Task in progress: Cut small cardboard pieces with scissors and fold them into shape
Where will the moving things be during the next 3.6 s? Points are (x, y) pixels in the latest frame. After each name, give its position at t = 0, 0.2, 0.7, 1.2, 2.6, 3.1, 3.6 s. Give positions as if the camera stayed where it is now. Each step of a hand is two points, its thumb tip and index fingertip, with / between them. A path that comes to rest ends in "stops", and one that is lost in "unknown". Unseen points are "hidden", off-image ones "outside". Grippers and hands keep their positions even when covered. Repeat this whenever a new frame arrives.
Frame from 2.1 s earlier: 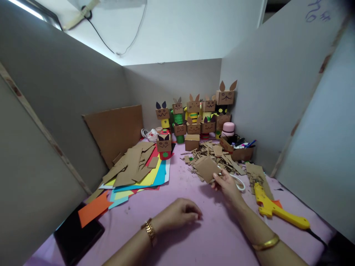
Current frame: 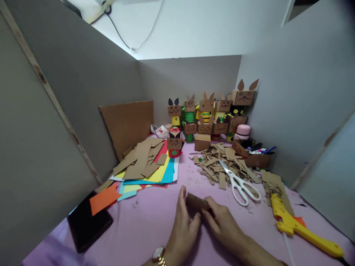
small stack of brown cardboard pieces: (196, 204) (198, 201) (202, 211) (206, 214) (210, 218) (209, 217) (207, 213)
left hand: (196, 213)/(183, 189) (205, 214)/(186, 188) (209, 222)/(201, 196) (213, 231)/(205, 199) (209, 228)/(208, 207) (209, 227)/(204, 198) (208, 228)/(201, 193)
right hand: (204, 210)/(202, 212) (202, 208)/(202, 212) (209, 220)/(193, 199) (210, 231)/(195, 201) (214, 246)/(197, 198) (217, 226)/(197, 198) (211, 219)/(199, 198)

